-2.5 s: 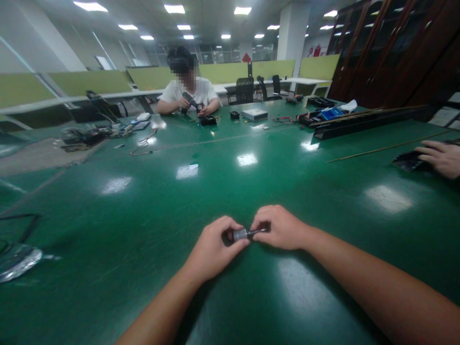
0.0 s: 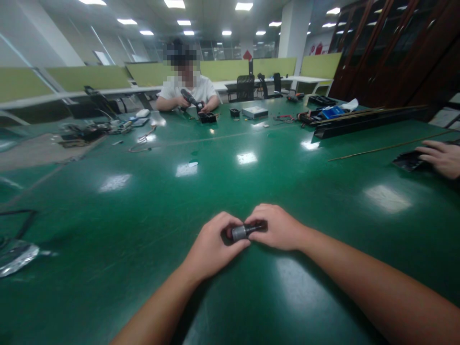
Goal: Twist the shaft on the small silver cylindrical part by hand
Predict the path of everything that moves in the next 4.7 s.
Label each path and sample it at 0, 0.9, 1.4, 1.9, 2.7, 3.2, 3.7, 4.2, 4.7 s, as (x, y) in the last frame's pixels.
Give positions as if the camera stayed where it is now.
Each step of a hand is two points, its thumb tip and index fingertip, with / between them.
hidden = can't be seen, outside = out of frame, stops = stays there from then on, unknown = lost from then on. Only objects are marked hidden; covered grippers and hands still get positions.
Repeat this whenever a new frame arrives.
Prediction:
right hand: (252, 235)/(246, 228) (250, 235)/(248, 233) (251, 236)/(249, 234) (252, 235)/(250, 233) (256, 235)/(255, 232) (260, 234)/(259, 232) (265, 232)/(263, 229) (269, 231)/(267, 228) (264, 230)/(263, 227)

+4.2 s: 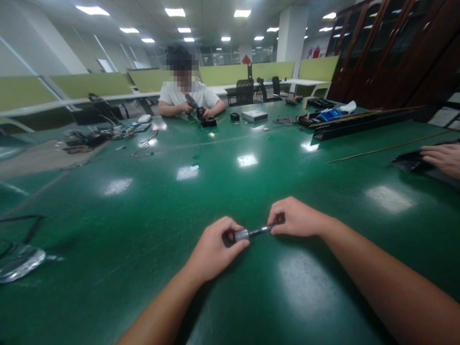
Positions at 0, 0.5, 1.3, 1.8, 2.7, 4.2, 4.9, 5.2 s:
right hand: (273, 232)/(271, 229) (268, 232)/(267, 229) (253, 239)/(250, 235) (253, 244)/(248, 235) (258, 242)/(253, 232) (256, 238)/(248, 228) (254, 237)/(250, 232) (254, 237)/(253, 233)

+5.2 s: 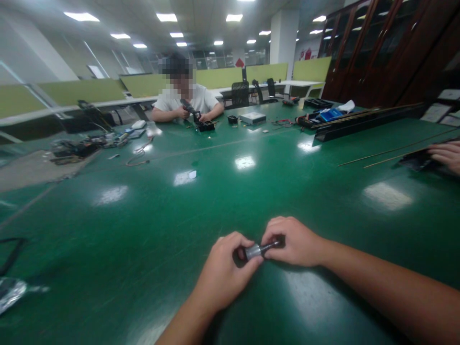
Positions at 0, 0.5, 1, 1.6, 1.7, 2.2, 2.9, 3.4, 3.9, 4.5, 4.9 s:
right hand: (267, 255)/(265, 250) (270, 255)/(267, 250) (275, 255)/(271, 249) (281, 251)/(279, 248) (281, 250)/(280, 247) (288, 243)/(286, 239) (269, 257)/(261, 246) (269, 256)/(264, 250) (269, 256)/(265, 252) (273, 254)/(270, 252) (274, 256)/(269, 251)

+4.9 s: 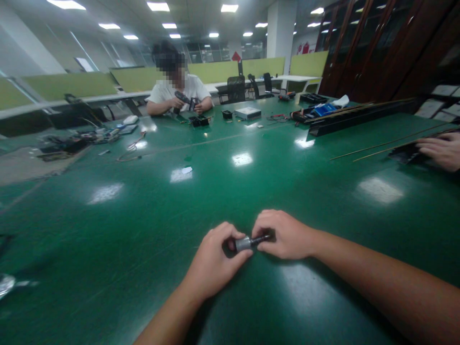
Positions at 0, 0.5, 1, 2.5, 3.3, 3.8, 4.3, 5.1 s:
right hand: (261, 247)/(256, 242) (261, 246)/(257, 243) (263, 247)/(259, 243) (275, 236)/(272, 232) (252, 245)/(250, 241) (254, 245)/(250, 239) (254, 245)/(253, 243) (258, 246)/(257, 243)

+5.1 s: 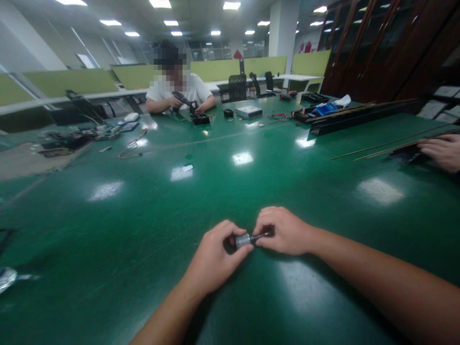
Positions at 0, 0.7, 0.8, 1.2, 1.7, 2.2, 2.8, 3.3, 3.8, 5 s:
small silver cylindrical part with dark shaft: (244, 241) (243, 240) (243, 240) (243, 240) (243, 241) (242, 241) (240, 249) (240, 257) (242, 253) (241, 243)
left hand: (249, 246)/(245, 242) (248, 246)/(245, 241) (249, 247)/(245, 241) (248, 246)/(244, 241) (248, 246)/(243, 241) (247, 247)/(243, 242) (246, 260)/(240, 249) (249, 275)/(240, 257) (248, 267)/(242, 254) (248, 245)/(247, 240)
right hand: (258, 243)/(258, 240) (262, 243)/(261, 239) (262, 243)/(261, 239) (265, 241)/(264, 238) (267, 239)/(266, 237) (268, 238)/(267, 236) (266, 246)/(264, 246) (263, 255)/(266, 253) (270, 247)/(270, 247) (252, 247)/(250, 246)

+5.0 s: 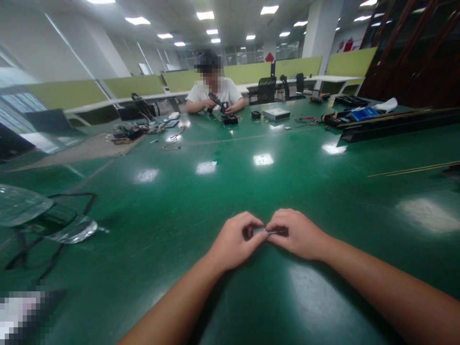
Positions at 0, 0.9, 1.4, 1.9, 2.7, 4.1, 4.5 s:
left hand: (267, 234)/(266, 230) (267, 243)/(263, 235) stops
right hand: (269, 238)/(268, 236) (271, 239)/(269, 237) (273, 239)/(272, 237) (279, 238)/(277, 235) (287, 235)/(285, 233) (272, 235)/(268, 229) (278, 239)/(270, 227)

